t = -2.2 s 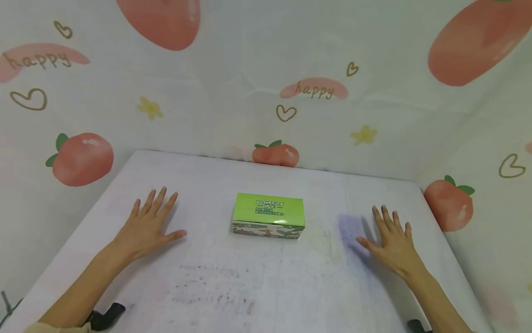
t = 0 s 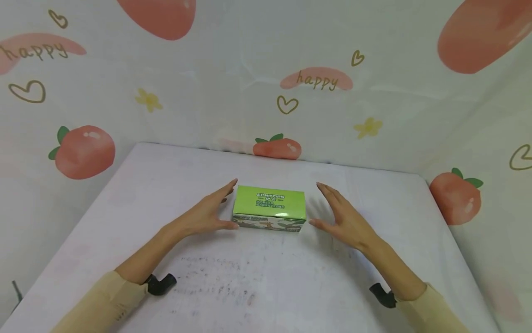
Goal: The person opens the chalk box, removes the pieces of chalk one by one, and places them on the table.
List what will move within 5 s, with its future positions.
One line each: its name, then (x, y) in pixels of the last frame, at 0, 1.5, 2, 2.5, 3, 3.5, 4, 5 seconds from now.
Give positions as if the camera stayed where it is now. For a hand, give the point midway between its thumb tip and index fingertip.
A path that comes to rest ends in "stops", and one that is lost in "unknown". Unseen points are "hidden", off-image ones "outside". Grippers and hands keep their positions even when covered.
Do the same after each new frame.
right hand: (312, 203) (288, 209) (288, 208) (288, 209) (289, 209) (289, 206) (289, 206) (296, 200)

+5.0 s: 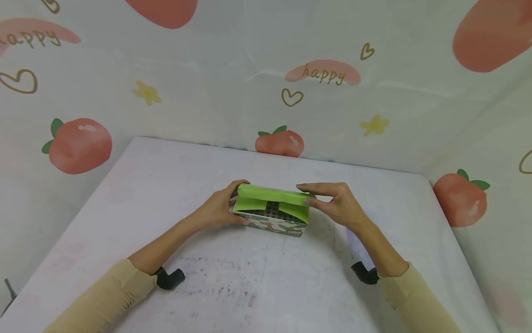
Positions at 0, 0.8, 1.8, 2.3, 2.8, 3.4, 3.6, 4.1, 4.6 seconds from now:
right hand: (301, 198) (303, 183) (305, 171) (308, 171) (308, 171) (312, 171) (314, 175) (314, 190) (307, 204)

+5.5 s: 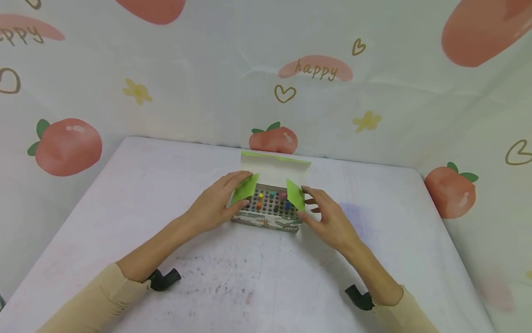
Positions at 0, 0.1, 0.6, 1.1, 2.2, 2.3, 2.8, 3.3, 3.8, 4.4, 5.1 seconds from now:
left hand: (248, 190) (248, 189) (239, 184) (224, 188) (230, 198) (232, 198) (229, 199) (235, 196) (240, 197) stops
right hand: (298, 201) (300, 199) (312, 192) (322, 197) (309, 211) (307, 212) (311, 208) (309, 203) (301, 195) stops

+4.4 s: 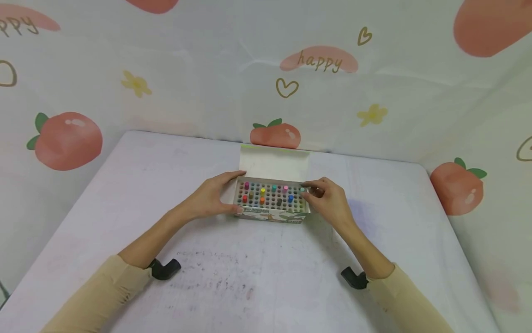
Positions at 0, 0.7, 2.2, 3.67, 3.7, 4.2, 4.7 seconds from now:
mint green chalk stick: (303, 191) (302, 190) (312, 184) (336, 211) (336, 213) (334, 222) (334, 224)
right hand: (300, 192) (300, 193) (315, 173) (340, 196) (339, 197) (337, 206) (338, 209)

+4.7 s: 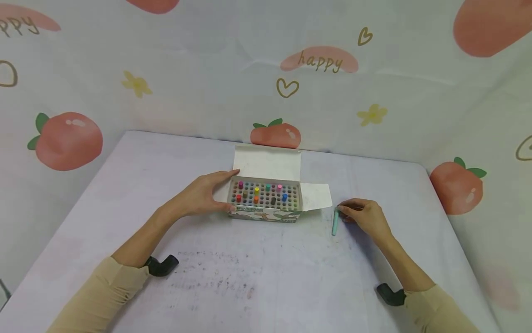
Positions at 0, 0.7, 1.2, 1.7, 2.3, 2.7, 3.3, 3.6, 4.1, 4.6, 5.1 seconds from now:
right hand: (339, 208) (342, 199) (334, 192) (316, 189) (299, 192) (288, 197) (282, 201) (282, 201) (283, 197) (282, 192) (287, 185)

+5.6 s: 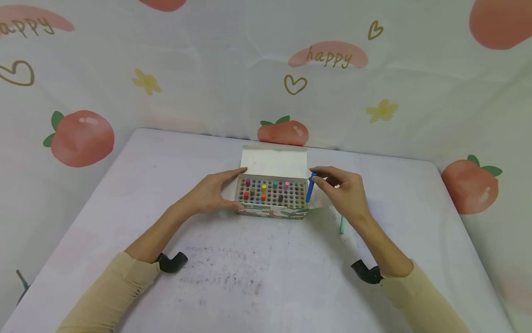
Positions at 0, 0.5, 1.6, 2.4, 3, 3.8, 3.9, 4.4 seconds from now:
blue chalk stick: (311, 188) (329, 192) (354, 214) (352, 222) stops
right hand: (312, 176) (330, 179) (355, 201) (356, 209) (355, 208) (346, 194) (344, 192) (327, 183)

